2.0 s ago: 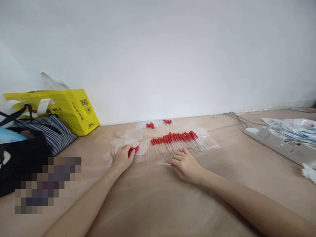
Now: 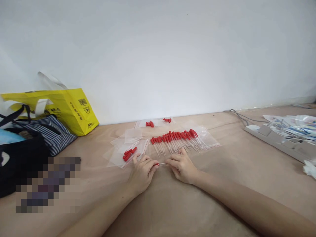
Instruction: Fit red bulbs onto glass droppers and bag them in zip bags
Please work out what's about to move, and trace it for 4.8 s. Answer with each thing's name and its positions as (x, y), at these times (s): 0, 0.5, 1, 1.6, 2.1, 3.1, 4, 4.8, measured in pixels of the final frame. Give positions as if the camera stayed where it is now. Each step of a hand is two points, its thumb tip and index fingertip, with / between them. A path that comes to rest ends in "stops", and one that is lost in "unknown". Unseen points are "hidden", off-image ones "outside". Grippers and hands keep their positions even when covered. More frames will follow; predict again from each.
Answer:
glass dropper tube: (163, 164) (163, 165) (164, 165) (164, 166) (167, 144) hidden hidden hidden
red rubber bulb: (157, 165) (157, 166) (156, 165) (156, 168) (165, 139) hidden hidden hidden
red rubber bulb: hidden hidden hidden hidden hidden (130, 152) (157, 169) (156, 164)
left hand: (157, 165)/(159, 166) (158, 166)/(160, 168) (159, 166)/(160, 167) (159, 169)/(159, 171) (129, 147)/(130, 143) (135, 150)/(132, 150) (156, 170)/(159, 169) (157, 165)/(159, 166)
right hand: (171, 164)/(165, 166) (168, 166)/(165, 167) (167, 165)/(163, 167) (166, 167)/(162, 168) (169, 145)/(166, 144) (151, 148)/(154, 149) (176, 159)/(176, 161) (173, 161)/(173, 163)

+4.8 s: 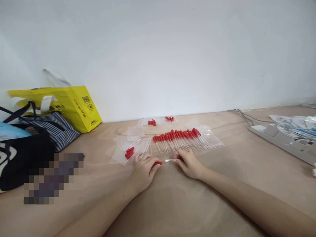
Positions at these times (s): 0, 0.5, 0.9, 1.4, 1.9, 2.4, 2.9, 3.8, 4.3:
glass dropper tube: (170, 160) (167, 163) (167, 166) (166, 165) (167, 164) (167, 165) (162, 143) hidden hidden
red rubber bulb: (159, 163) (159, 163) (159, 166) (158, 166) (157, 164) (159, 166) (159, 137) hidden hidden
left hand: (159, 164)/(161, 165) (159, 164)/(162, 165) (161, 166)/(162, 169) (162, 166)/(163, 169) (158, 163)/(159, 166) (158, 165)/(159, 169) (134, 148)/(135, 146) (131, 149)/(131, 149) (129, 148)/(130, 148)
right hand: (175, 159)/(175, 162) (173, 163)/(170, 166) (173, 166)/(170, 169) (169, 166)/(167, 167) (171, 164)/(170, 166) (170, 165)/(170, 165) (162, 142)/(163, 141) (149, 149)/(152, 149) (152, 146)/(154, 148)

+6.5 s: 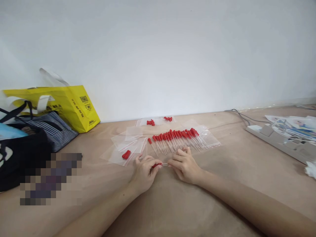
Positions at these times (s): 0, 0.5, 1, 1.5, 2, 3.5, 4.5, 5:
glass dropper tube: (165, 165) (166, 166) (165, 165) (164, 167) (159, 146) hidden hidden hidden
red rubber bulb: (159, 165) (158, 166) (156, 166) (154, 168) (153, 140) hidden hidden hidden
glass dropper tube: hidden hidden hidden hidden hidden (149, 152) (167, 160) (166, 162)
red rubber bulb: hidden hidden hidden hidden hidden (131, 148) (159, 161) (159, 163)
left hand: (160, 165)/(162, 167) (161, 166)/(163, 168) (161, 166)/(162, 168) (159, 168)/(159, 168) (133, 147)/(133, 145) (135, 147)/(136, 147) (158, 162)/(161, 162) (159, 162)/(160, 165)
right hand: (171, 165)/(169, 167) (170, 165)/(168, 168) (166, 165)/(165, 168) (169, 166)/(171, 171) (160, 148)/(161, 154) (153, 148)/(157, 152) (176, 162)/(171, 163) (175, 163)/(169, 163)

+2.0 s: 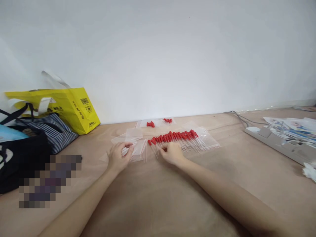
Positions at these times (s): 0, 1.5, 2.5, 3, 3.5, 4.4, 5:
glass dropper tube: hidden (149, 154) (168, 162) (166, 163) (166, 165) stops
red rubber bulb: hidden (131, 149) (159, 162) (159, 165) (159, 166) (157, 165) (155, 166)
left hand: (133, 148)/(134, 147) (135, 149)/(136, 149) (159, 163)/(161, 164) (159, 164)/(160, 167) (160, 166)/(161, 170) (162, 165)/(161, 167) (161, 165)/(158, 167)
right hand: (160, 150)/(162, 156) (153, 149)/(157, 154) (176, 164)/(171, 165) (175, 165)/(169, 165) (175, 164)/(170, 167) (169, 164)/(167, 167) (167, 167)/(166, 168)

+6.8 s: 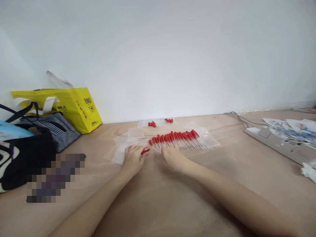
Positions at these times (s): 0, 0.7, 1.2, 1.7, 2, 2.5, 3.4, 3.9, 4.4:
glass dropper tube: (159, 152) (167, 158) (166, 161) (167, 164) stops
red rubber bulb: (145, 151) (159, 158) (160, 162) (162, 164) (161, 164) (160, 164) (158, 163) (158, 165) (159, 166)
left hand: (147, 152)/(148, 150) (158, 160)/(161, 160) (160, 161)/(162, 163) (162, 163)/(164, 165) (162, 163)/(168, 162) (163, 164)/(164, 165) (162, 165)/(162, 165) (163, 166)/(163, 165) (164, 167)/(163, 169)
right hand: (163, 155)/(162, 154) (175, 160)/(168, 159) (174, 164)/(169, 165) (176, 163)/(170, 164) (173, 163)/(169, 165) (172, 163)/(170, 166) (173, 162)/(171, 165) (172, 162)/(171, 165) (171, 164)/(170, 168)

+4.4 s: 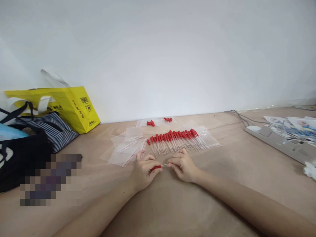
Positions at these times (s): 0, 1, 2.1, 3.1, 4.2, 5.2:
glass dropper tube: (165, 165) (163, 144) hidden hidden hidden hidden
red rubber bulb: (156, 168) (160, 135) hidden hidden hidden hidden
clear zip bag: (122, 155) (122, 155) (125, 155) (148, 172) (149, 176) (157, 171)
left hand: (161, 168)/(161, 170) (147, 158)/(147, 155) (122, 149)/(123, 151) (162, 184)/(163, 162) (167, 181)/(163, 163) (161, 179)/(160, 158)
right hand: (169, 165)/(168, 169) (164, 142)/(165, 141) (177, 178)/(170, 164) (176, 177)/(168, 167) (175, 198)/(163, 181) (171, 132)/(173, 131)

